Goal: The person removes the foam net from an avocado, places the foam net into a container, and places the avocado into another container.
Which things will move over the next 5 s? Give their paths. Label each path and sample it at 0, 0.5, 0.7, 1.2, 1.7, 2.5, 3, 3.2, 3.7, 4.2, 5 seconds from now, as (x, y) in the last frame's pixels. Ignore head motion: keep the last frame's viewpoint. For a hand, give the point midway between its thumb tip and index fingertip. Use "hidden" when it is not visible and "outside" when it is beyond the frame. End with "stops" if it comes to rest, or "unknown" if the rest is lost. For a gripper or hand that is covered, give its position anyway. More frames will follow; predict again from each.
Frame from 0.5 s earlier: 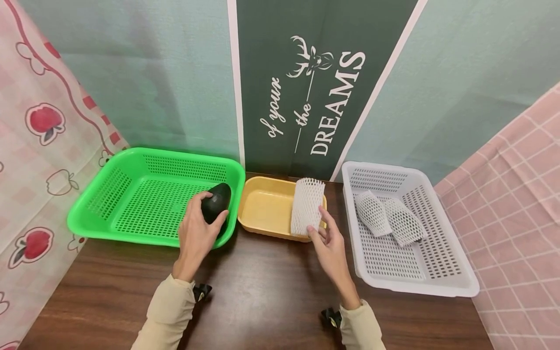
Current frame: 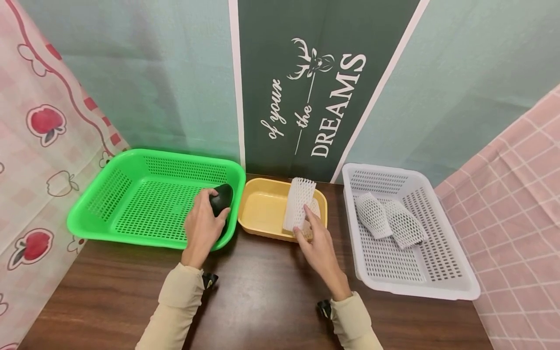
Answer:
white foam net: (299, 204) (294, 209) (293, 210) (286, 209) (274, 211) stops
left hand: (225, 201) (229, 204) (229, 203) (230, 210) (230, 207) (239, 205) (245, 219) stops
right hand: (305, 218) (298, 221) (297, 220) (298, 218) (294, 225) (316, 229) (340, 227) (353, 223) (381, 211) (391, 195) (378, 204)

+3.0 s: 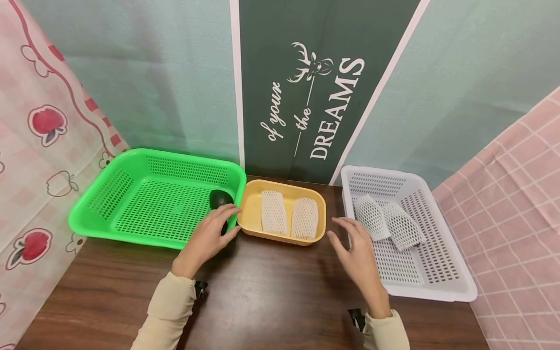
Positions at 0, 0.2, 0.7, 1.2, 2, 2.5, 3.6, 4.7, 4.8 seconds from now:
right hand: (338, 229) (351, 225) (379, 213) (389, 197) (376, 206) (381, 212) (371, 219) (378, 215) (379, 215)

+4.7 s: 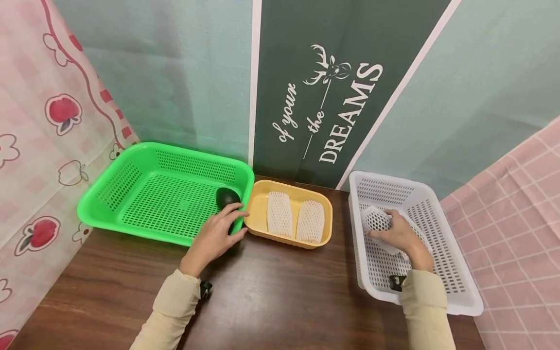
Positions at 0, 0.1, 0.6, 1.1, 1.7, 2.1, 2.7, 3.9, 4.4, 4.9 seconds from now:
dark green avocado: (380, 222) (380, 221) (377, 214) (359, 220) (335, 239) (313, 254) (301, 263) (291, 276) (294, 276) (297, 278)
white foam net: (379, 223) (379, 222) (375, 213) (356, 219) (333, 238) (311, 254) (299, 263) (288, 276) (293, 276) (298, 278)
left hand: (252, 224) (252, 224) (252, 224) (251, 224) (252, 224) (252, 224) (252, 224) (273, 250) (283, 273) (287, 276)
right hand: (385, 223) (386, 222) (381, 215) (364, 222) (337, 241) (318, 257) (306, 268) (297, 280) (300, 285) (303, 284)

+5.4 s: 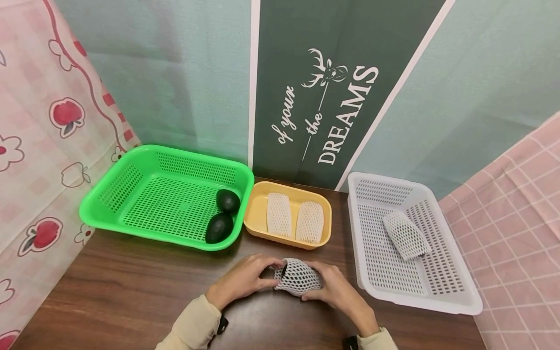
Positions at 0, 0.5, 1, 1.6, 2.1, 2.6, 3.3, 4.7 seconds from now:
dark green avocado: (297, 277) (296, 277) (292, 277) (286, 275) (281, 275) (277, 270) (267, 247) (202, 207)
white foam net: (297, 277) (297, 277) (297, 278) (297, 277) (298, 277) (305, 268) (311, 252) (309, 210)
left hand: (287, 277) (287, 275) (288, 275) (289, 278) (289, 280) (287, 272) (277, 248) (207, 209)
right hand: (307, 284) (307, 286) (308, 287) (308, 286) (308, 285) (319, 274) (330, 258) (321, 218)

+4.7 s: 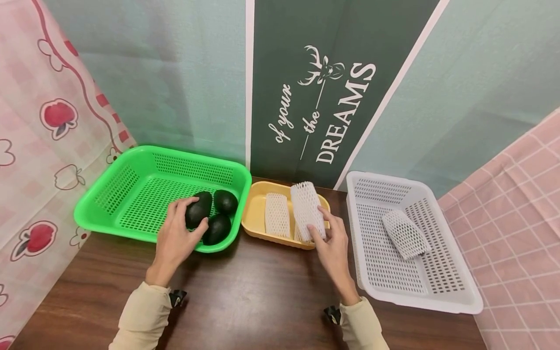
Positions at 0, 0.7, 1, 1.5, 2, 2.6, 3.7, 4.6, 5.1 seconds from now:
dark green avocado: (199, 208) (197, 209) (198, 212) (199, 214) (199, 215) (198, 220) (197, 222) (186, 223) (186, 223)
white foam net: (307, 210) (297, 209) (289, 210) (300, 212) (297, 213) (295, 212) stops
left hand: (204, 210) (202, 210) (204, 212) (205, 213) (204, 214) (203, 219) (211, 218) (237, 228) (238, 229)
right hand: (319, 218) (300, 219) (292, 221) (310, 221) (302, 223) (301, 225) (327, 226) (351, 224) (375, 212)

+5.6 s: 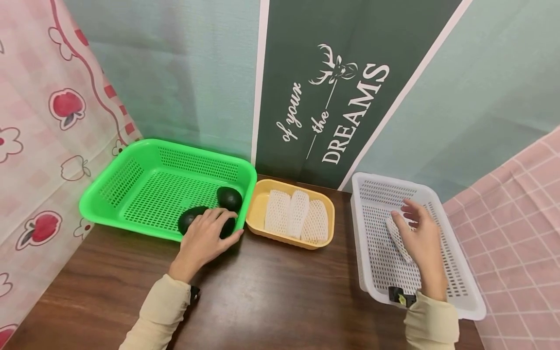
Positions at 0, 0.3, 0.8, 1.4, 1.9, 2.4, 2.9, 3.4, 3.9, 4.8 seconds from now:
avocado in white foam net: (402, 237) (402, 237) (404, 234) (406, 234) (407, 236) (405, 235) (400, 236) (398, 235) (404, 231) (382, 216)
right hand: (410, 206) (414, 205) (411, 221) (421, 236) (423, 240) (417, 238) (409, 243) (409, 241) (416, 235) (393, 220)

